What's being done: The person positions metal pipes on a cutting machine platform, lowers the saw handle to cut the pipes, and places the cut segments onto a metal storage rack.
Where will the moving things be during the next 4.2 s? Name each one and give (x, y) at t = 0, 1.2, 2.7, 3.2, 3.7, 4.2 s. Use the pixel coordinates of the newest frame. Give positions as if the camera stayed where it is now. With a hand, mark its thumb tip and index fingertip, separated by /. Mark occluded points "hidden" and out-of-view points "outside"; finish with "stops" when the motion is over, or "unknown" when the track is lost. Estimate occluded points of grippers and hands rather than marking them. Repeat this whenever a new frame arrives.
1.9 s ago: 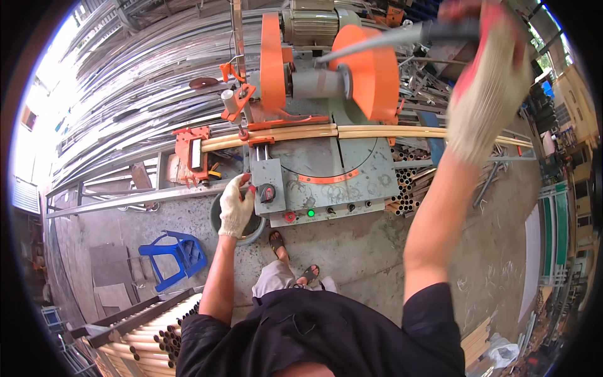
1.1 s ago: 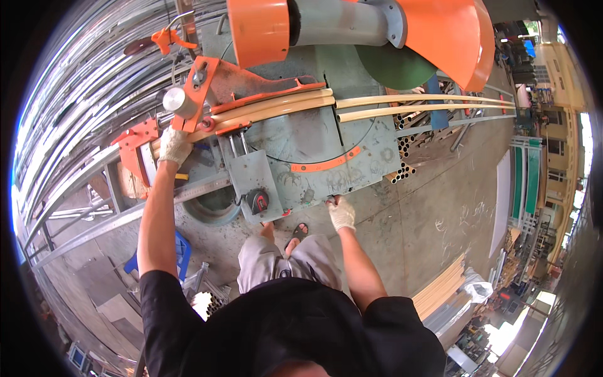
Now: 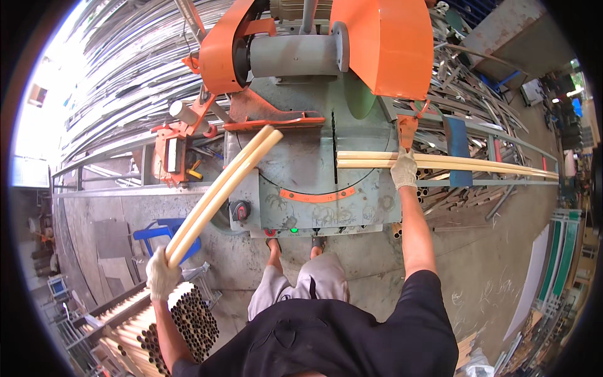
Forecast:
pair of long beige pipes: (443, 163) (362, 146) (362, 148) (347, 145) (349, 144) (329, 141)
pair of short beige pipes: (221, 191) (116, 367) (65, 288) (107, 361) (114, 358) (112, 358)
left hand: (173, 260)/(169, 252) (140, 367)/(147, 371) (93, 276)/(91, 281) (124, 357)/(128, 361) (121, 346)/(122, 350) (113, 362)/(113, 365)
right hand: (398, 162)/(403, 147) (325, 143)/(322, 128) (305, 155)/(307, 136) (296, 149)/(303, 134) (269, 146)/(274, 133) (236, 144)/(240, 134)

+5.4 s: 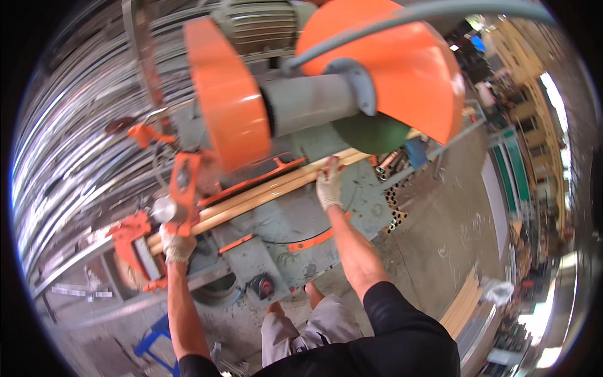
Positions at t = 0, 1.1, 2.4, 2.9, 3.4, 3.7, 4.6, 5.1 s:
orange chop saw head with lever handle: (349, 90) (349, 90) (347, 82) (418, 206) (358, 183) (341, 197) (372, 211) (328, 171)
pair of long beige pipes: (316, 172) (289, 183) (431, 235) stops
left hand: (187, 229)/(192, 216) (183, 231)/(183, 223) (229, 288)/(205, 273) (301, 355)/(292, 348) outside outside unknown
right hand: (319, 172)/(332, 156) (358, 267)/(356, 271) unknown

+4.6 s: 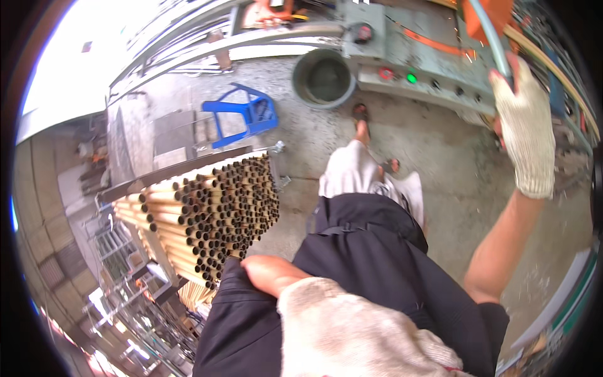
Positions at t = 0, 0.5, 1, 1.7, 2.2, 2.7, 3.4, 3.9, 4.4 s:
orange chop saw head with lever handle: (482, 19) outside outside outside hidden hidden hidden hidden hidden
pair of short beige pipes: hidden hidden hidden hidden outside outside outside outside (285, 93)
left hand: outside (334, 354)/(412, 348) (380, 167)/(372, 151) (338, 97)/(329, 94) (326, 12)/outside outside (317, 2)/outside (268, 54)/(265, 48) (271, 128)/(267, 128)
right hand: (495, 72)/(505, 60) (480, 86)/(498, 72) (468, 106)/(489, 89) (510, 91)/(531, 73) unknown

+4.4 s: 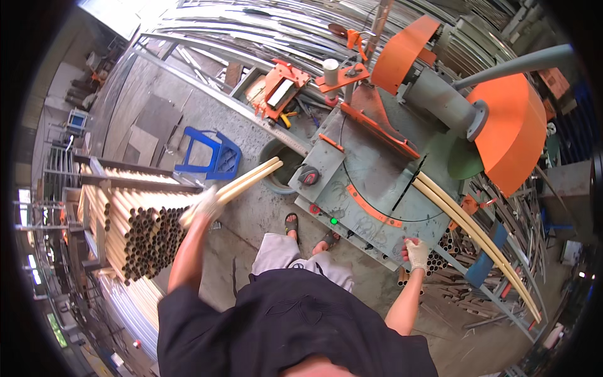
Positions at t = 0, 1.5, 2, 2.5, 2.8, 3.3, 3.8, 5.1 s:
orange chop saw head with lever handle: (473, 119) (473, 119) (473, 119) (473, 119) (473, 119) (473, 119) (473, 119) (453, 131)
pair of long beige pipes: (482, 238) (482, 238) (478, 234) (418, 174) (390, 155) (390, 155) (414, 167) (459, 239)
left hand: (216, 202)/(214, 199) (105, 194)/(97, 198) (97, 196)/(88, 193) (269, 157)/(272, 136) (321, 115)/(324, 117) (319, 107)/(319, 107) (315, 96)/(317, 99) (250, 147)/(258, 150)
right hand: (407, 239)/(406, 241) (421, 219)/(427, 217) (432, 189)/(434, 188) (348, 131)/(349, 120) (333, 125)/(337, 109) (340, 221)/(345, 215) (346, 243)/(350, 247) unknown

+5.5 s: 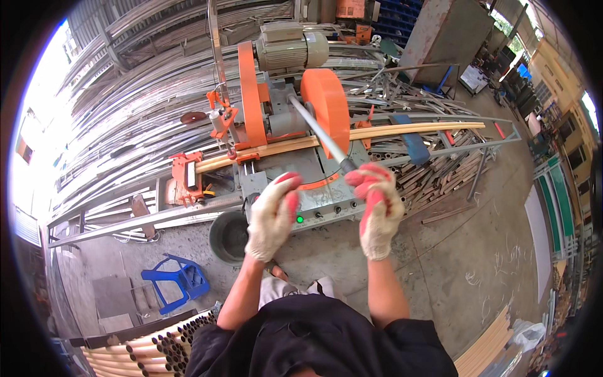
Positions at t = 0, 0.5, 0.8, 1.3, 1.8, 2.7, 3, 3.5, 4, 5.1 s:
orange chop saw head with lever handle: (303, 113) (307, 120) (306, 122) (303, 124) (301, 127) (286, 85) (294, 79) (302, 73) stops
pair of short beige pipes: hidden hidden hidden hidden hidden (249, 152) (249, 152) (260, 153) (257, 153) (147, 288)
left hand: (288, 197)/(289, 183) (366, 230)/(368, 222) (360, 238)/(363, 228) (359, 246)/(363, 235) (358, 257)/(361, 245) (245, 206)/(240, 193) (221, 180)/(220, 166) (221, 172)/(224, 160) (218, 173)/(219, 165) (219, 362)/(211, 368)
right hand: (370, 188)/(360, 191) (341, 236)/(343, 231) (335, 241)/(338, 237) (335, 248)/(336, 245) (330, 261)/(335, 252) (389, 15)/(379, 11) unknown

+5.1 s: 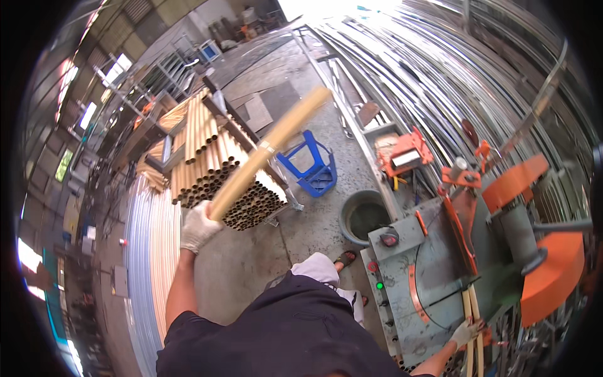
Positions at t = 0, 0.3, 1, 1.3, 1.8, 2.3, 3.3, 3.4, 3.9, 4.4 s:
pair of long beige pipes: (474, 339) (478, 344) (477, 353) (478, 353) (465, 305) (453, 279) (464, 285) (463, 278) (460, 270) (453, 249)
pair of short beige pipes: (264, 153) (206, 126) (320, 193) (313, 182) (233, 137) (157, 138) hidden hidden hidden hidden
left hand: (222, 217)/(217, 209) (189, 206)/(182, 197) (308, 191)/(308, 187) (300, 178)/(301, 174) (201, 203)/(200, 184) (171, 157)/(166, 162) (356, 167)/(360, 166) (395, 199)/(390, 200) (433, 197)/(429, 199) (421, 177)/(419, 179)
right hand: (472, 316)/(483, 318) (471, 315)/(484, 316) (467, 321)/(483, 317) (467, 309)/(483, 306) (455, 275)/(471, 274) (448, 260)/(464, 256) (442, 237)/(455, 236) (445, 263)/(451, 263) (468, 300)/(463, 301) (464, 280)/(458, 283)

